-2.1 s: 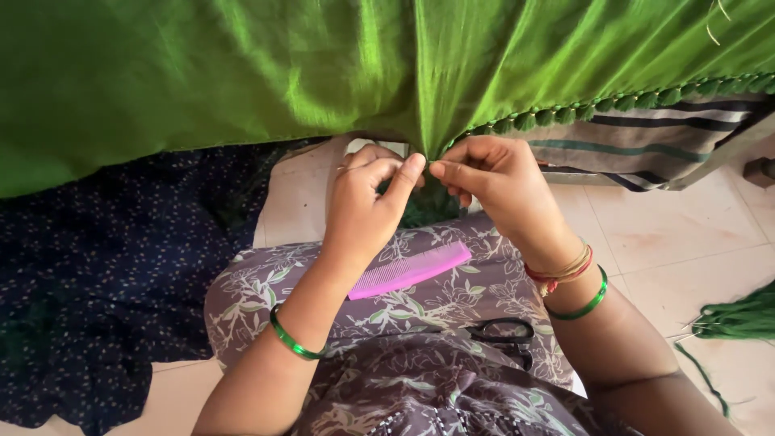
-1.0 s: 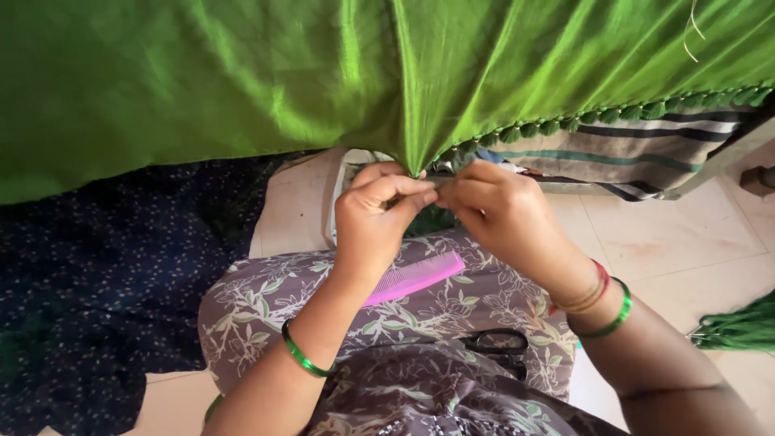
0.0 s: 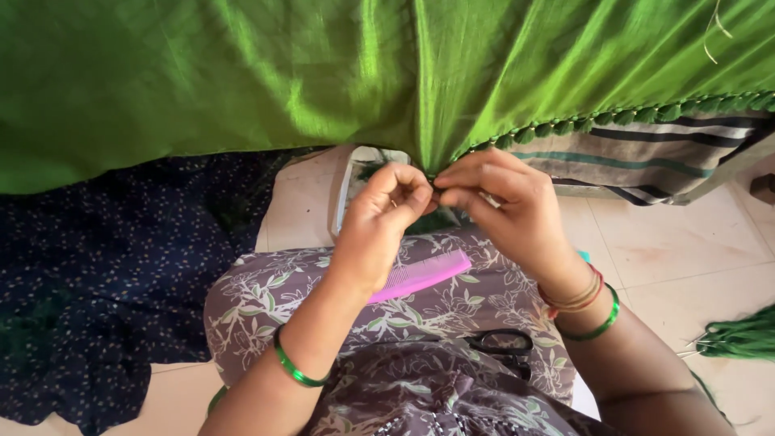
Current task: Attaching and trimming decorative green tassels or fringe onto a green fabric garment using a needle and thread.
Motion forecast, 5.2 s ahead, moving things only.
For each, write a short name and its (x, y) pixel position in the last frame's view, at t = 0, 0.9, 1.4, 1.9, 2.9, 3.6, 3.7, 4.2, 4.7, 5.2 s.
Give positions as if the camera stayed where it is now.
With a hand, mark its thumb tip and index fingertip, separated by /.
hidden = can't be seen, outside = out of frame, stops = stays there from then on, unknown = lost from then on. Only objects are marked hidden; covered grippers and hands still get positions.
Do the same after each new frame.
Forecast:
green satin fabric with tassels: (363, 73) (390, 74) (382, 76) (376, 74) (372, 74) (389, 70) (384, 73) (374, 75) (402, 79) (385, 84)
left hand: (428, 193)/(428, 194) (449, 203)/(456, 191) (424, 195)/(426, 182) (420, 178)/(413, 181) (429, 184)/(419, 182) (438, 180)/(430, 182) (430, 178)/(427, 182) (431, 199)/(429, 200) (421, 195)/(419, 195) (421, 153)/(417, 158)
right hand: (455, 190)/(449, 176) (457, 196)/(456, 195) (462, 191)/(462, 188) (482, 197)/(453, 186) (447, 189)/(432, 167) (485, 184)/(492, 181) (484, 184)/(494, 182) (457, 200)/(455, 198) (519, 352)/(510, 335) (533, 394)/(516, 358)

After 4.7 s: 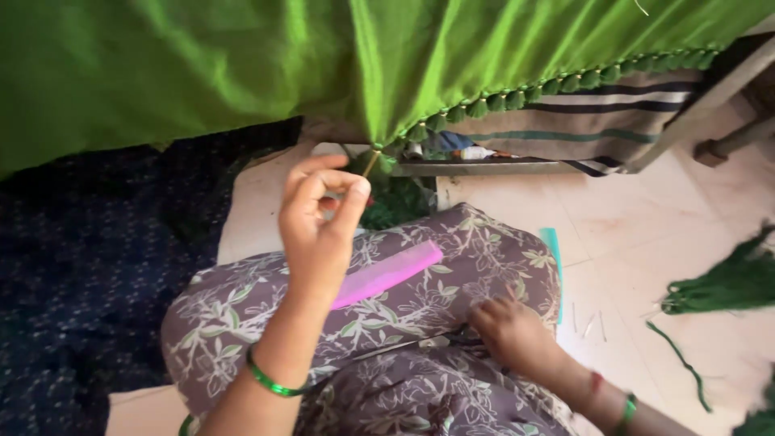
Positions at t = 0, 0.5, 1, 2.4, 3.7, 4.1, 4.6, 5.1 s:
green satin fabric with tassels: (327, 61) (311, 67) (289, 70) (273, 45) (299, 52) (299, 52) (275, 63) (343, 47)
black-handled scissors: (446, 339) (439, 346) (490, 328) (470, 163) (476, 321) (450, 328) stops
short green thread tuft with needle: (386, 162) hidden hidden (368, 165) (350, 181) (374, 185) (431, 148) hidden
left hand: (362, 184)/(359, 185) (358, 140)/(354, 145) (356, 152)/(350, 158) (366, 156)/(378, 162) (342, 175)/(351, 172) (353, 178)/(366, 176) (188, 148)/(194, 94) (387, 127)/(389, 113)
right hand: (483, 331)/(473, 315) (500, 369)/(481, 336) (521, 356)/(511, 342) (501, 227)/(530, 181) (495, 346)/(489, 322) (392, 221)/(385, 200) (443, 182)/(429, 171) (483, 82)/(488, 107)

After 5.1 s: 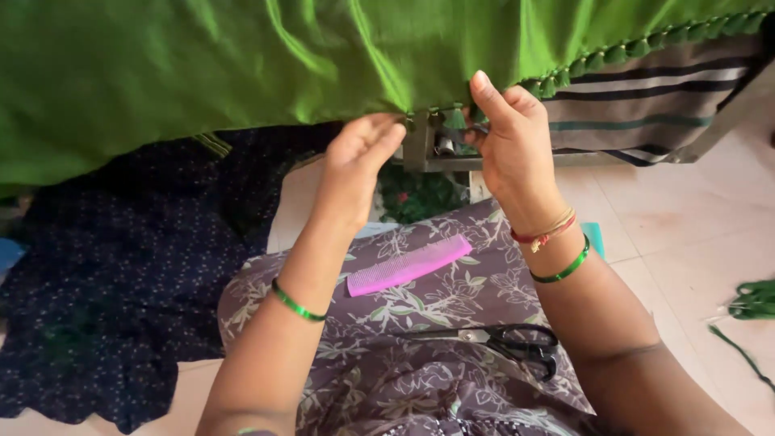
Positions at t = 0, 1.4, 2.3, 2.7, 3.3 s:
green satin fabric with tassels: (351, 58) (281, 100) (203, 139) stops
pink comb: (409, 266) (409, 266) (409, 266) (425, 237) (417, 203)
short green thread tuft with needle: hidden hidden (586, 249) (634, 295) (551, 302)
left hand: (393, 129)/(395, 115) (155, 222)/(156, 203) (340, 228)/(341, 221) (432, 262)/(426, 206) (423, 224)/(407, 199)
right hand: (480, 78)/(488, 102) (489, 109)/(490, 126) (606, 255)/(602, 243) (649, 273)/(653, 268) (593, 277)/(597, 268)

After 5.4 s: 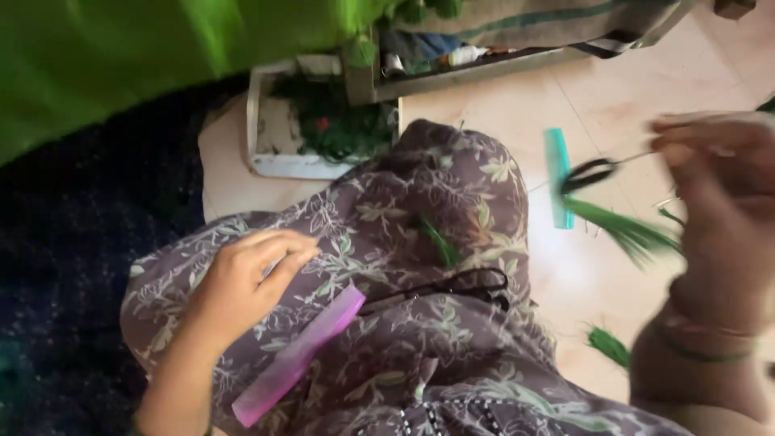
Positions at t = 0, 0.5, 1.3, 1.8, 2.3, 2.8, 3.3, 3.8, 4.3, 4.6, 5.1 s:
pink comb: (299, 355) (299, 355) (246, 363) (717, 156) (539, 159) (464, 188) (525, 168) (541, 176) (552, 180) (392, 334) (296, 409)
long green thread bundle with needle: (599, 216) (440, 287) (450, 228) (457, 184) (389, 245) (397, 243) (394, 243) (398, 242) (381, 244) (232, 286) (260, 236)
left hand: (312, 263)/(316, 249) (426, 253)/(435, 233) unknown
right hand: (676, 143)/(677, 129) (441, 265)/(449, 263) (313, 338)/(289, 320) (632, 228)/(637, 228) (537, 199)/(542, 199) (525, 213)/(531, 204) (531, 214)/(537, 206) (547, 226)/(549, 218) (561, 220)/(562, 211) (460, 303)/(440, 289) (235, 64)/(238, 28)

